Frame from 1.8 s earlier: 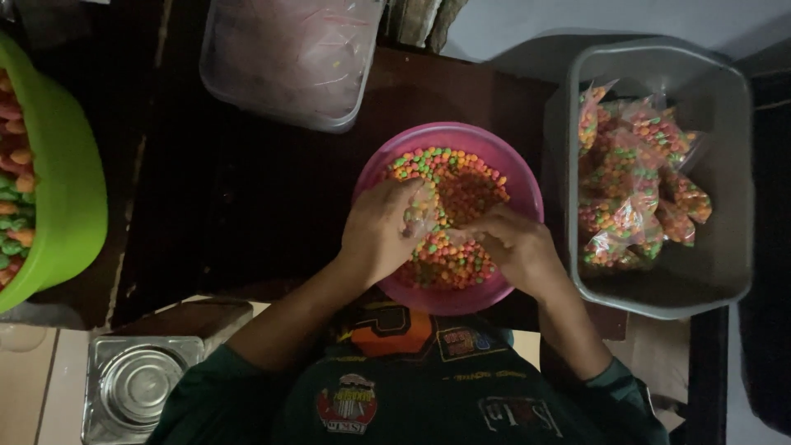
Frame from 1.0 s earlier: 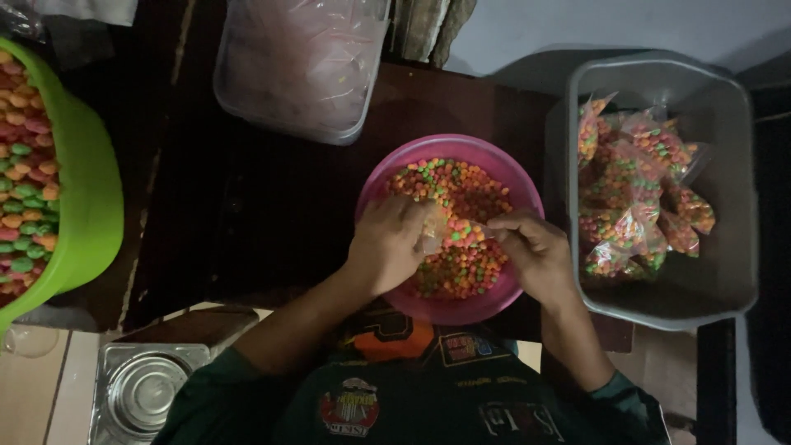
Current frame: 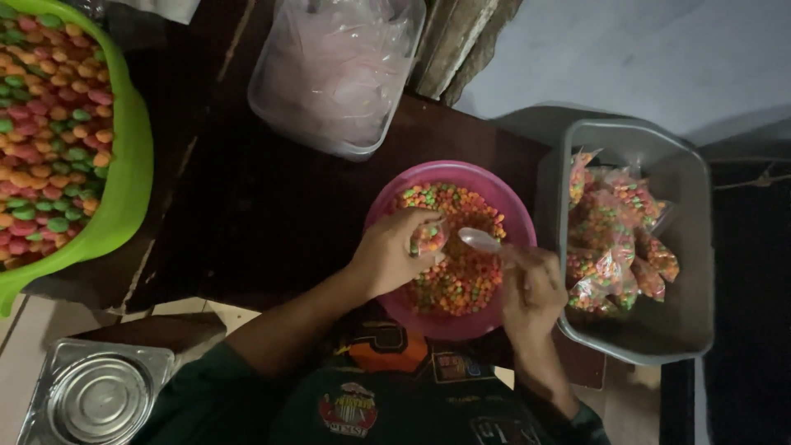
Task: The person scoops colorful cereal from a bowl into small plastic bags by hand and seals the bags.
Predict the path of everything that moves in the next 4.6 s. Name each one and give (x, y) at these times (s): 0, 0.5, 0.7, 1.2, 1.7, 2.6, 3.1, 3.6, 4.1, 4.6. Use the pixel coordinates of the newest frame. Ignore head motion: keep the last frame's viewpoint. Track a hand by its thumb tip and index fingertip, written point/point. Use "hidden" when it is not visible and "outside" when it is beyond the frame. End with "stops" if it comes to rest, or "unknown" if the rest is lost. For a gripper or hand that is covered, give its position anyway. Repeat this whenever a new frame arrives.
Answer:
small clear zip bag: (428, 237) (450, 261) (460, 255) (452, 277) (453, 255) (455, 234) (453, 259) (451, 265) (454, 273) (448, 281)
left hand: (440, 258)/(440, 214) (464, 284)/(472, 228) (462, 280)/(460, 237) (456, 254)/(456, 260) (461, 270)/(462, 240) (464, 255)/(457, 217) (462, 281)/(461, 234) (463, 294)/(464, 250) (461, 302)/(468, 252) (457, 256)/(453, 258)
right hand: (500, 257)/(498, 250) (468, 265)/(469, 255) (481, 260)/(485, 254) (470, 262)/(474, 254) (479, 257)/(480, 248) (451, 265)/(468, 232) (478, 257)/(474, 261) (472, 277)/(473, 270) (486, 277)/(482, 275) (463, 266)/(466, 257)

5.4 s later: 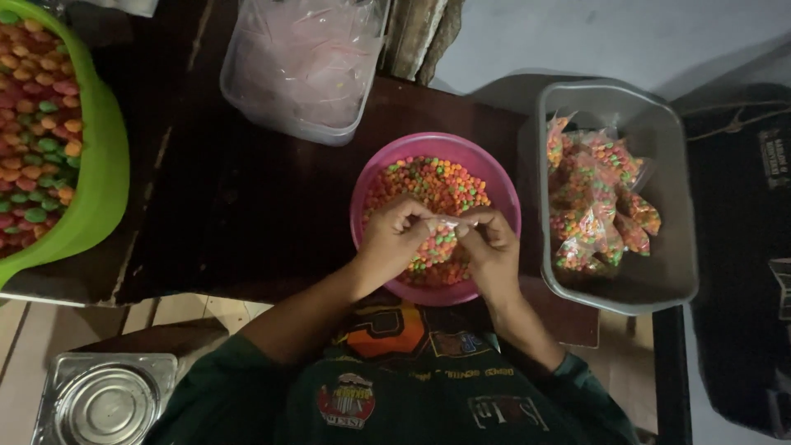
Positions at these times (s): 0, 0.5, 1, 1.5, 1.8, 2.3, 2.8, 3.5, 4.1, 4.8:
small clear zip bag: (438, 242) (439, 244) (441, 243) (442, 238) (442, 236) (442, 234) (443, 234) (460, 219) (602, 185) (599, 202)
clear plastic spoon: hidden hidden hidden hidden hidden hidden hidden hidden (449, 228) (431, 234)
left hand: (431, 221)/(433, 219) (436, 230)/(437, 228) (436, 226)/(435, 229) (430, 221)/(429, 226) (430, 217)/(427, 224) (430, 218)/(427, 223) (427, 215)/(424, 224) (419, 210)/(423, 196) (419, 213)/(424, 198) (420, 209)/(417, 196)
right hand: (454, 229)/(461, 227) (452, 231)/(457, 229) (447, 233)/(450, 235) (454, 228)/(456, 234) (455, 226)/(459, 228) (457, 223)/(458, 227) (464, 221)/(462, 227) (490, 211)/(486, 213) (569, 212)/(575, 207) (460, 242)/(464, 240)

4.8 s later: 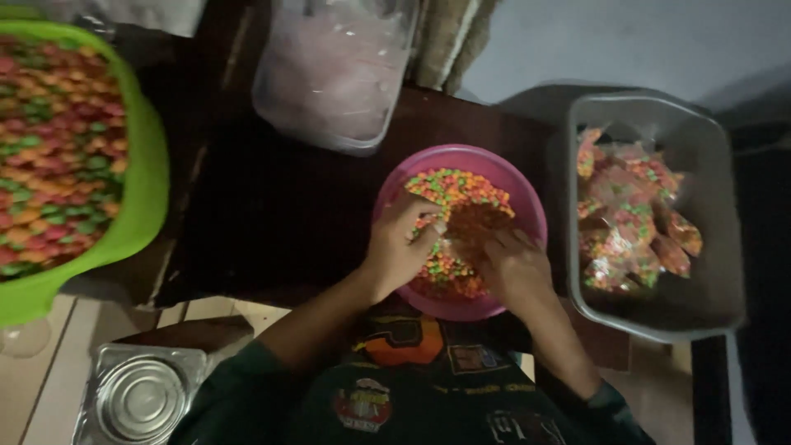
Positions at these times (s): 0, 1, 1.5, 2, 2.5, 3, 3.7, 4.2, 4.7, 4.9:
small clear zip bag: hidden hidden (330, 116) (454, 234) (470, 254) (462, 260) (467, 256) (464, 274) (464, 292) (462, 280)
left hand: (444, 223)/(441, 211) (283, 75)/(291, 83) (347, 138)/(333, 107) (442, 241)/(445, 213) (466, 246)/(463, 249) (460, 240)/(467, 237) (467, 247)/(468, 240) (460, 274)/(482, 239) (459, 290)/(491, 241) (460, 288)/(483, 247)
right hand: (484, 257)/(488, 254) (474, 259)/(480, 259) (474, 257)/(471, 243) (493, 239)/(493, 234) (490, 254)/(486, 241) (475, 252)/(473, 250) (469, 251)/(470, 249) (464, 279)/(459, 279) (455, 310)/(466, 304) (452, 309)/(462, 303)

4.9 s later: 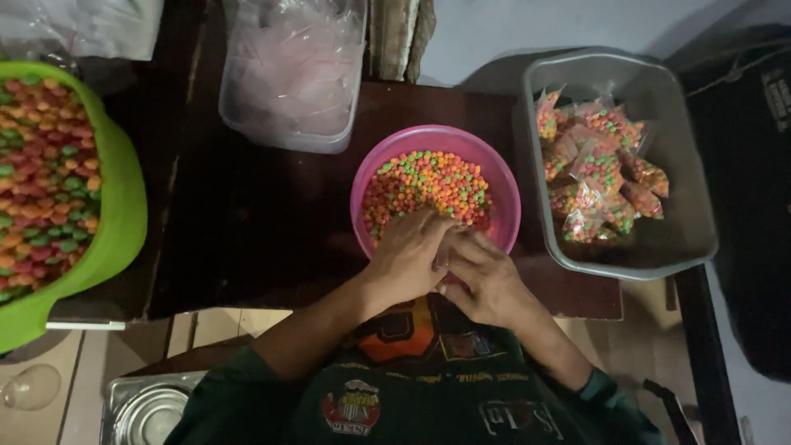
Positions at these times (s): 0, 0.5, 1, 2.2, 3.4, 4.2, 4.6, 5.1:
clear plastic spoon: hidden hidden hidden (443, 229) (434, 224) (435, 224) (440, 208) (446, 189)
small clear zip bag: (442, 253) (439, 255) (438, 246) (405, 204) (399, 203) (400, 201) (402, 204) (398, 194)
left hand: (444, 264)/(458, 219) (444, 256)/(449, 217) (445, 249)/(453, 211) (423, 210)/(408, 177) (422, 209)/(405, 175) (421, 205)/(402, 176) (423, 209)/(405, 179) (423, 204)/(400, 165)
right hand: (435, 281)/(444, 274) (432, 283)/(430, 264) (445, 269)/(440, 250) (461, 231)/(458, 226) (456, 229)/(454, 229) (457, 230)/(453, 226) (463, 234)/(460, 220) (476, 212)/(467, 196)

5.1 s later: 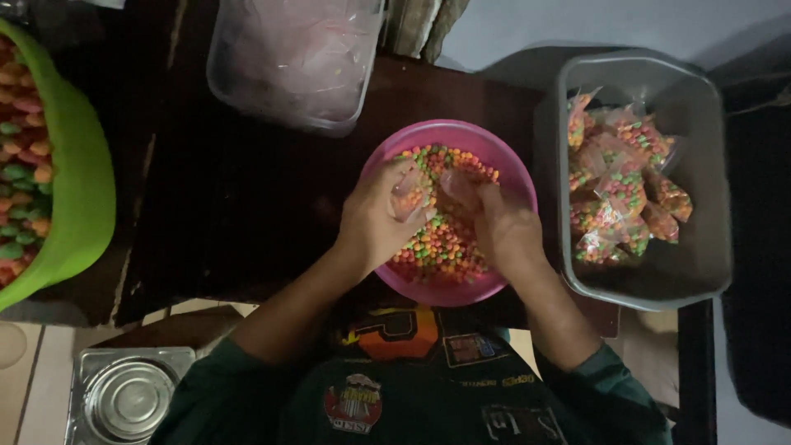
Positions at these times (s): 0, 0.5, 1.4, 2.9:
small clear zip bag: (409, 197) (410, 192) (438, 222) (419, 212)
left hand: (435, 210)/(415, 164) (433, 204)/(414, 160) (436, 225)/(437, 191) (425, 217)/(423, 184)
right hand: (487, 216)/(479, 198) (451, 216)/(458, 213) (461, 228)/(446, 210) (498, 215)/(484, 219)

